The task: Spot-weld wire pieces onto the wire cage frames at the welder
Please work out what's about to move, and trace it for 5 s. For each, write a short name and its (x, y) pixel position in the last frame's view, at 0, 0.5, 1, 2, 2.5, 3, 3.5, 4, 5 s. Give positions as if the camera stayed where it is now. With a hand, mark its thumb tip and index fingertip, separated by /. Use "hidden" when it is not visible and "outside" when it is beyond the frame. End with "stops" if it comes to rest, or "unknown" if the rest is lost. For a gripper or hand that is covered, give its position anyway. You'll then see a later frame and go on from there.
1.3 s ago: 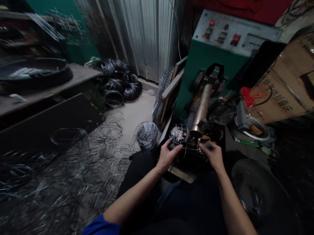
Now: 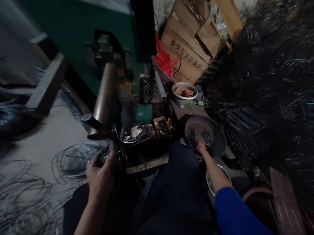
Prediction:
wire cage frame: hidden (122, 157) (119, 166) (121, 157) (120, 157) (122, 154) (123, 152) (122, 150) (128, 191)
right hand: (193, 142)/(196, 143) (208, 127)/(209, 128) (143, 143)/(156, 145) (141, 139)/(156, 140) (140, 140)/(155, 141) (141, 137)/(155, 138) (143, 135)/(155, 136) (142, 134)/(155, 135) (153, 165)/(154, 162)

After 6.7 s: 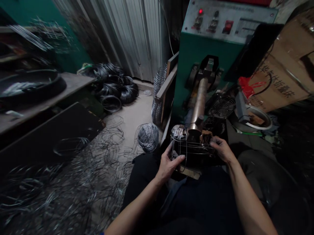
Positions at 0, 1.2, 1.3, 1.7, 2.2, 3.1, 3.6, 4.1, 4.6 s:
wire cage frame: (189, 149) (189, 144) (189, 144) (189, 142) (189, 141) (185, 207) (181, 202) (186, 202) (186, 202)
left hand: (184, 155)/(174, 140) (183, 149)/(175, 138) (183, 148)/(174, 137) (184, 146)/(175, 135) (185, 146)/(177, 135) (184, 170)/(185, 164) (182, 163)/(181, 164) (178, 170)/(180, 166) (178, 168)/(181, 164)
right hand: (210, 143)/(216, 146) (206, 143)/(211, 151) (206, 143)/(211, 150) (206, 141)/(212, 149) (207, 140)/(212, 148) (196, 177)/(195, 173) (208, 181)/(201, 171) (204, 180)/(201, 175) (200, 174)/(197, 165)

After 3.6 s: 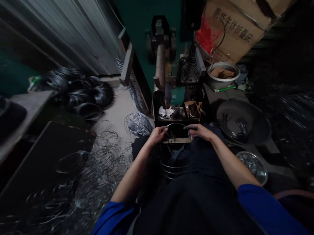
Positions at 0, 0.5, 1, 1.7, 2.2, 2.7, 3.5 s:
wire cage frame: (176, 153) (180, 153) (181, 153) (179, 155) (177, 149) (175, 143) (174, 143)
left hand: (168, 129)/(170, 131) (168, 136)/(169, 133) (168, 135)/(169, 131) (166, 129)/(169, 128) (161, 122)/(163, 123) (156, 116)/(159, 117) (154, 116)/(158, 117)
right hand: (189, 131)/(185, 129) (187, 133)/(187, 132) (185, 131)/(181, 126) (183, 127)/(181, 125) (180, 119)/(178, 117) (176, 113)/(173, 111) (175, 111)/(172, 110)

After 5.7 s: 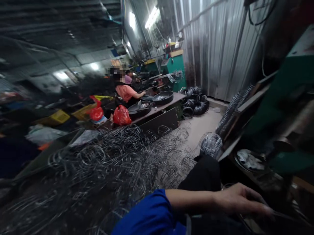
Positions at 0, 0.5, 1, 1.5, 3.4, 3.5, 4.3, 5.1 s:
wire cage frame: hidden hidden (259, 233) outside outside outside (245, 227) (244, 226)
left hand: (276, 216)/(274, 217) (264, 210)/(261, 214) (266, 209)/(261, 215) (275, 216)/(264, 222) (297, 209)/(290, 197) (292, 193)/(286, 187) (243, 182)/(244, 184) (243, 183)/(242, 187)

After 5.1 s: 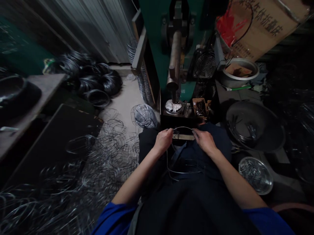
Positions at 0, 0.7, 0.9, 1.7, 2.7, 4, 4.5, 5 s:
wire cage frame: (184, 156) (184, 156) (183, 154) (182, 142) (183, 140) (189, 132) (178, 129) (174, 128)
left hand: (172, 132)/(173, 135) (171, 133)/(172, 136) (171, 131)/(171, 134) (164, 111)/(165, 115) (164, 110)/(165, 113) (174, 143)/(174, 138) (176, 140)/(165, 129) (172, 138)/(160, 127)
right hand: (194, 133)/(191, 130) (192, 133)/(189, 130) (192, 132)/(189, 128) (189, 111)/(186, 109) (188, 108)/(185, 107) (222, 121)/(220, 114) (245, 171)/(243, 172) unknown

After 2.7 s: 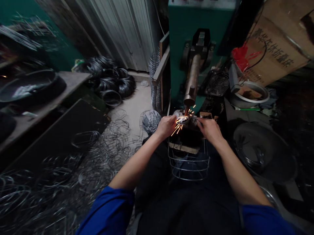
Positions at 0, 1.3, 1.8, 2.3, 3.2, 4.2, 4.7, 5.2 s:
wire cage frame: (189, 153) (198, 147) (186, 141) (182, 139) (178, 131) (178, 123) (178, 117) (180, 136)
small wire piece: hidden hidden hidden hidden (189, 126) (183, 119) (185, 115) hidden
left hand: (175, 120)/(176, 124) (181, 156)/(180, 149) (183, 152)/(173, 140) (179, 150)/(169, 137) (174, 142)/(163, 130) (173, 131)/(162, 121) (172, 128)/(161, 116) (170, 144)/(164, 140)
right hand: (198, 123)/(195, 121) (233, 142)/(231, 133) (251, 201)/(249, 202) unknown

